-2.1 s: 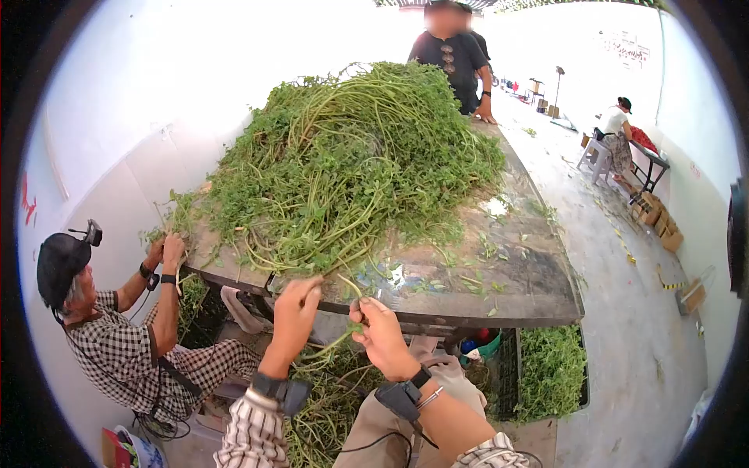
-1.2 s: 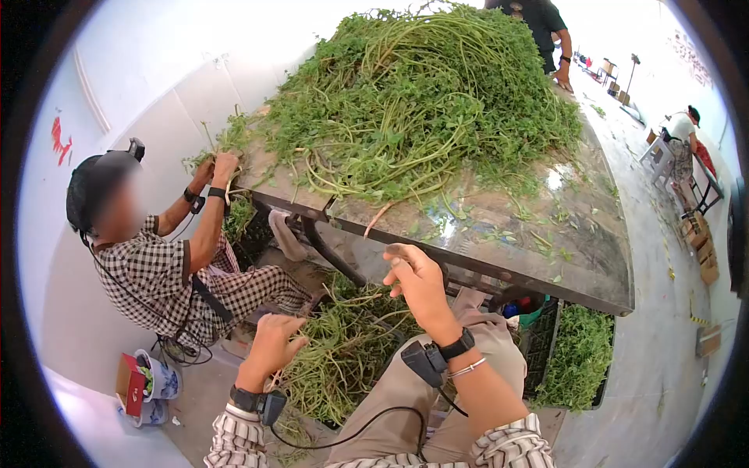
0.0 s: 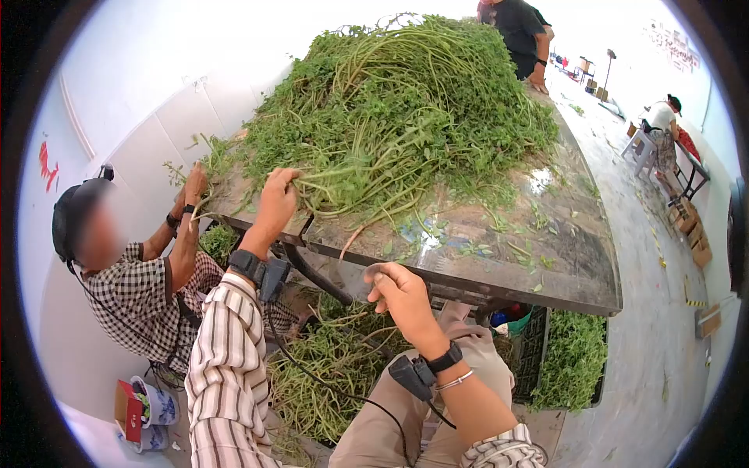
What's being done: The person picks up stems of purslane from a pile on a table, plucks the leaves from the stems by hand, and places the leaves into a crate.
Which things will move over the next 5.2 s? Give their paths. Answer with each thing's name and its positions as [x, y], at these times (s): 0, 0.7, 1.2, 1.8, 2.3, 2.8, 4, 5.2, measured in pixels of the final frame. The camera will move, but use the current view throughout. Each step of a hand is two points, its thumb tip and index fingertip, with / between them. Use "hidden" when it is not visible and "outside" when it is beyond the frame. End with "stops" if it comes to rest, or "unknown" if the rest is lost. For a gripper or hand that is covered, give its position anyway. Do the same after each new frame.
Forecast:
leafy purslane stem: [314, 179] [320, 189] [326, 200] [315, 199] [323, 204] [311, 190] hidden hidden
left hand: [292, 186]/[298, 176] [306, 191]/[306, 181] [326, 205]/[332, 198] [310, 202]/[310, 182] [317, 210]/[319, 202] [304, 191]/[303, 188] [366, 263]/[371, 253] [337, 196]/[336, 194]
right hand: [379, 277]/[368, 277] [377, 274]/[366, 277] [375, 277]/[363, 276] [376, 277]/[365, 278] [374, 279]/[362, 280] [373, 281]/[362, 283] [410, 256]/[397, 260] [407, 258]/[391, 262]

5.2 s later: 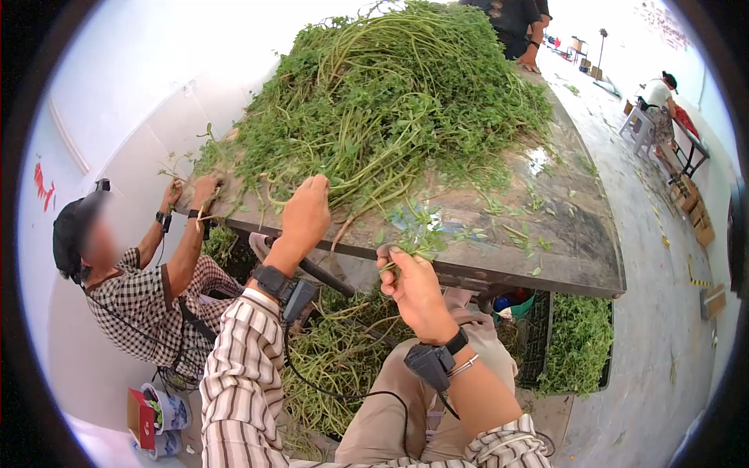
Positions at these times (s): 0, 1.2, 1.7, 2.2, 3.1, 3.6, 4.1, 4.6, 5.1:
bunch of purslane leaves: [415, 239] [407, 243] [436, 230] [630, 298] hidden hidden hidden hidden hidden
long thin purslane stem: hidden hidden hidden hidden hidden hidden [279, 204] [284, 196] [276, 187]
left hand: [325, 189]/[323, 187] [368, 253]/[378, 248] [342, 294]/[328, 264] [331, 313]/[323, 287] [329, 301]/[324, 276] [266, 207]/[266, 187] [265, 200]/[275, 191] [282, 194]/[275, 191] [266, 172]/[269, 178]
right hand: [397, 248]/[381, 253] [382, 249]/[379, 268] [409, 238]/[409, 248] [608, 302]/[600, 312] [382, 384]/[364, 368] [348, 277]/[336, 282] [375, 252]/[363, 255] [368, 250]/[356, 254] unknown

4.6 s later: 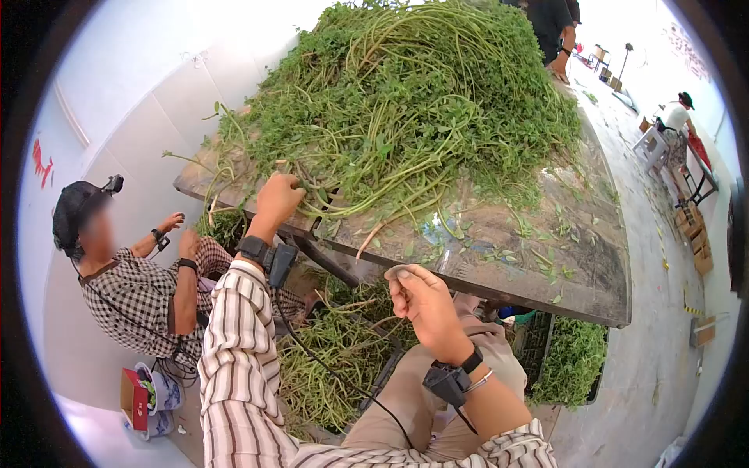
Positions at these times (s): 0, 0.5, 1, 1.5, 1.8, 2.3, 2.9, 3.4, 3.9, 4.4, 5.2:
long thin purslane stem: [302, 191] [296, 182] [284, 171] [285, 157] [331, 187] [424, 264] [387, 228] [357, 249] [351, 264] [342, 273] [348, 290]
small bunch of purslane leaves: hidden hidden hidden hidden hidden hidden hidden hidden [389, 275] [383, 283] [372, 295]
left hand: [301, 190]/[292, 185] [285, 166]/[288, 172] [254, 141]/[263, 139] [249, 118]/[260, 117] [302, 165]/[312, 159] [417, 337]/[424, 329] [373, 264]/[380, 250] [352, 243]/[369, 250] [360, 279]/[369, 283] [350, 285]/[357, 284] [357, 298]/[362, 299]

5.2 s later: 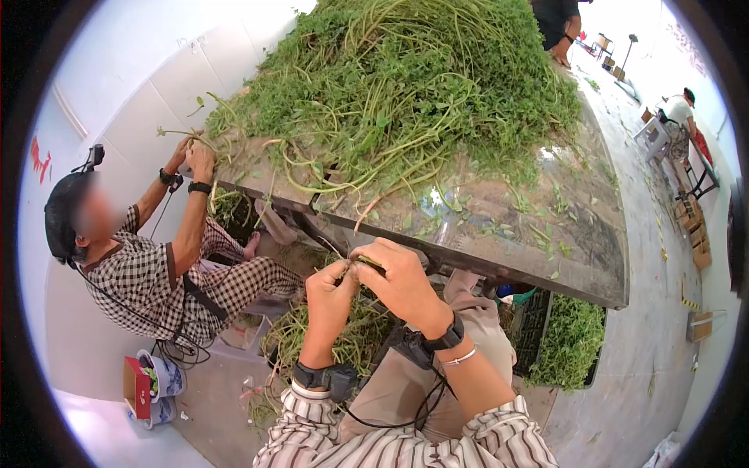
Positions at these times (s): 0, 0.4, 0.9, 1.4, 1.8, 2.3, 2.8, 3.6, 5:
small bunch of purslane leaves: [370, 264] [382, 271] [399, 279] [401, 271] [403, 272] [403, 267] hidden hidden [435, 227]
branched purslane stem with pink root: hidden hidden [312, 168] [332, 141] [333, 136] [330, 128] [329, 133] [329, 147] [334, 173]
left hand: [355, 269]/[360, 270] [360, 275]/[364, 273] [306, 226]/[299, 209] [328, 137]/[338, 123] [319, 131]/[324, 117] [319, 120]/[329, 108] [340, 151]/[360, 139] [346, 178]/[366, 163] [371, 146]/[368, 138]
right hand: [358, 272]/[359, 254] [366, 272]/[367, 263] [410, 227]/[401, 232] [414, 225]/[405, 226] [413, 227]/[404, 229] [417, 221]/[408, 221] [404, 197]/[392, 198] [366, 185]/[372, 198] [469, 187]/[458, 189]

